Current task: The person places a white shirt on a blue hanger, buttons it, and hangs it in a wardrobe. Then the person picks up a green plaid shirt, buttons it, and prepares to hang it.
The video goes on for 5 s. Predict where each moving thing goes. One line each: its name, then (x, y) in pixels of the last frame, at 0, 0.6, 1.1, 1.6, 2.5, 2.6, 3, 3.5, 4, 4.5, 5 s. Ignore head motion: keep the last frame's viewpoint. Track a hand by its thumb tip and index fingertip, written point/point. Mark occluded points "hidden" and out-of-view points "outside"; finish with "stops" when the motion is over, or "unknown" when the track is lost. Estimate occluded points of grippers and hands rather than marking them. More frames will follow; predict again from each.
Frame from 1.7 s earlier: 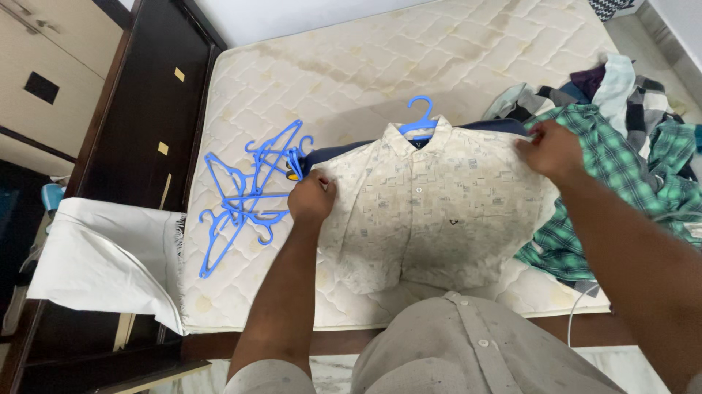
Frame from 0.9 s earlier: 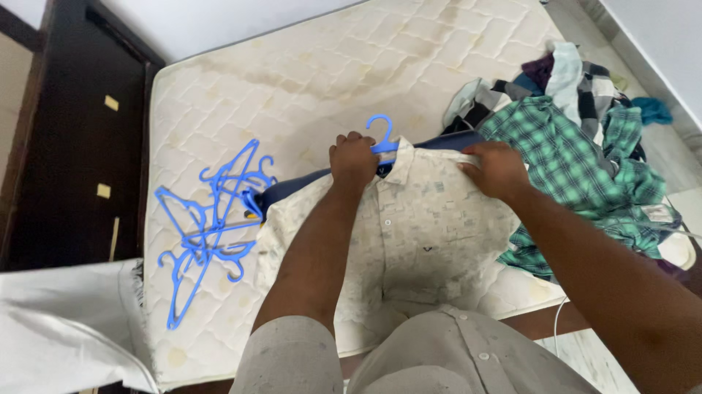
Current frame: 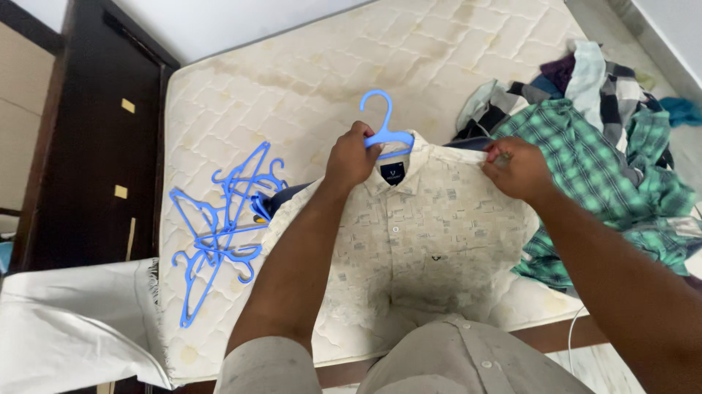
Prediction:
white patterned shirt: (411, 228) (390, 248) (380, 275) (367, 285) (306, 347) (303, 353) (276, 375) outside outside outside outside
blue plastic hanger: (386, 135) (360, 157) (326, 185) (312, 208) (216, 288) (202, 302) (140, 358) outside outside outside outside
left hand: (380, 145)/(369, 135) (356, 171)/(345, 163) (321, 200)/(293, 180) (304, 278)/(275, 249) (232, 379)/(185, 348) (225, 390)/(173, 361) outside outside outside outside outside
right hand: (484, 166)/(492, 160) (391, 174)/(393, 136) (347, 191)/(345, 175) (326, 214)/(324, 190) (249, 310)/(238, 263) (248, 313)/(229, 265) (255, 315)/(210, 286) (199, 355)/(145, 355) outside outside outside

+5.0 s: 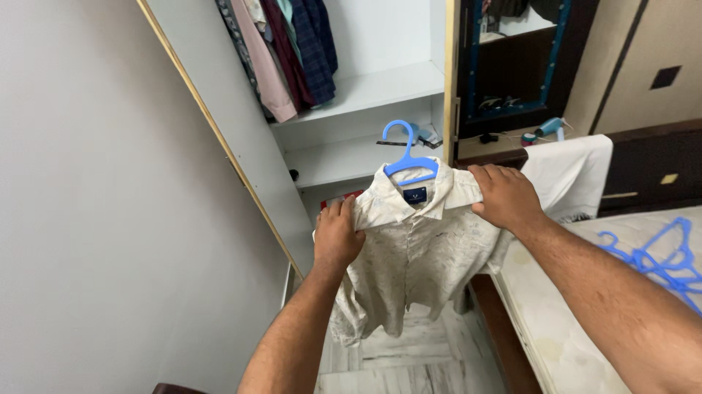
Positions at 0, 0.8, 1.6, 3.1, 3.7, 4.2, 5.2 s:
white patterned shirt: (415, 250) (389, 207) (372, 186) (359, 137) (366, 111) (396, 74) (420, 32)
blue plastic hanger: (409, 161) (384, 110) (375, 89) (359, 47) (367, 2) outside outside
left hand: (358, 234)/(351, 198) (332, 173)/(332, 139) (323, 150)/(323, 116) (317, 101)/(315, 69) (316, 60)/(319, 22) (352, 7)/outside outside
right hand: (474, 207)/(474, 167) (438, 162)/(432, 123) (424, 146)/(423, 108) (410, 82)/(419, 78) (431, 48)/(433, 44) (469, 8)/outside outside

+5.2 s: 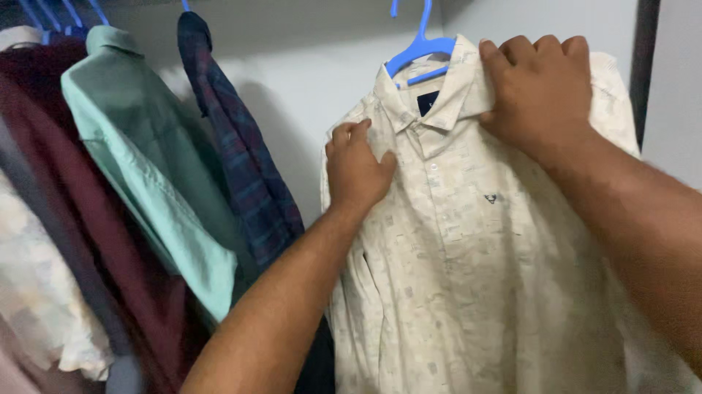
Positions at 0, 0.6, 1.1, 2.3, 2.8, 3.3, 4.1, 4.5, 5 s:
white patterned shirt: (466, 230) (419, 264) (393, 264) (386, 284) (377, 291) (369, 273) (353, 368) stops
blue plastic hanger: (421, 46) (351, 78) (379, 62) (323, 27) (308, 31) (287, 14) hidden hidden hidden
left hand: (390, 156)/(363, 123) (388, 122)/(406, 144) (350, 108)/(369, 126) (344, 92)/(345, 70) (338, 98)/(327, 72) (339, 117)/(302, 77) (376, 291)/(369, 248) (403, 308)/(393, 267) (459, 317)/(451, 279)
right hand: (482, 115)/(487, 45) (407, 184)/(414, 104) (368, 140)/(390, 97) (355, 104)/(348, 61) (334, 119)/(324, 66) (337, 136)/(324, 59) (385, 294)/(371, 231) (443, 313)/(428, 254) (513, 348)/(506, 304)

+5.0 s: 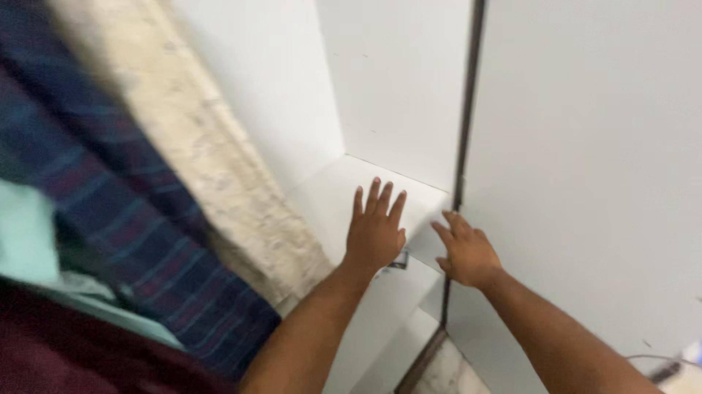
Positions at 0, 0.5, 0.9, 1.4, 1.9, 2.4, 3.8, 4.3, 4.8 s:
left hand: (402, 234)/(403, 193) (490, 233)/(513, 213) (624, 282)/(655, 275) outside outside outside unknown
right hand: (440, 262)/(438, 223) (502, 250)/(497, 241) outside outside outside unknown

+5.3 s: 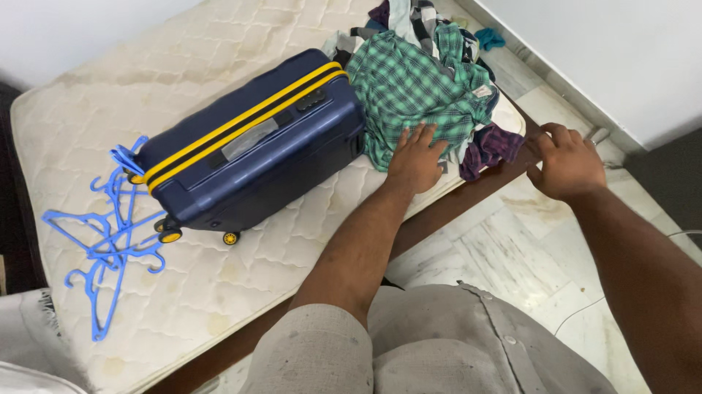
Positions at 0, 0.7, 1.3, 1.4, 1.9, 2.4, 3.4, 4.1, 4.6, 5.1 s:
green plaid shirt: (417, 93) (417, 93) (417, 93) (417, 93) (417, 93) (417, 93) (403, 94) (411, 96) (408, 95) (404, 94)
left hand: (438, 170)/(445, 142) (437, 122)/(439, 97) (418, 93)/(417, 70) (418, 89)/(417, 67) (438, 93)/(430, 72) (435, 105)/(430, 88) (457, 119)/(440, 97) (472, 125)/(452, 119) (475, 128)/(454, 124) (477, 115)/(453, 121)
right hand: (531, 170)/(533, 138) (520, 116)/(520, 85) (491, 75)/(481, 48) (489, 70)/(477, 45) (496, 68)/(480, 46) (490, 104)/(469, 91) (457, 110)/(456, 115) (472, 111)/(470, 114) (491, 125)/(490, 121) (482, 102)/(479, 104)

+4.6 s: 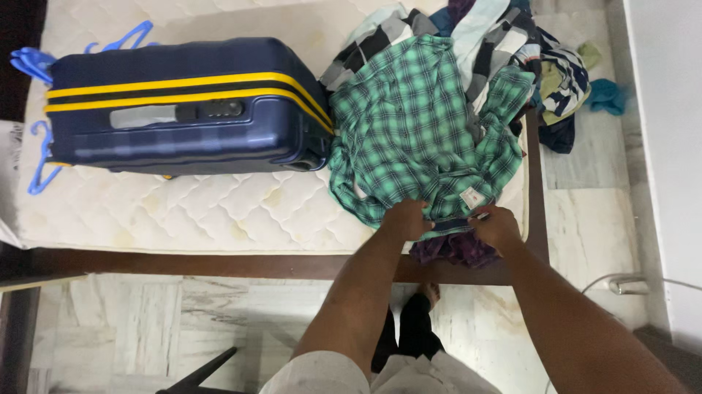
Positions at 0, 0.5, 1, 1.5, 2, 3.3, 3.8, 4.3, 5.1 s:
green plaid shirt: (417, 131) (414, 125) (417, 122) (425, 152) (429, 144) (244, 215) (200, 248) (184, 202) (129, 156)
left hand: (433, 227)/(424, 204) (451, 211)/(432, 195) (447, 175)/(448, 139) (459, 118)/(457, 79) outside (135, 203)/(103, 174) (105, 239)/(104, 218) (20, 172)/outside (31, 106)/(46, 97)
right hand: (471, 223)/(478, 216) (473, 197)/(472, 195) (464, 169)/(469, 133) (477, 127)/(445, 77) (469, 89)/(480, 72) (274, 38)/(274, 50) (213, 74)/(222, 66) (226, 57)/(230, 58) (220, 75)/(232, 55)

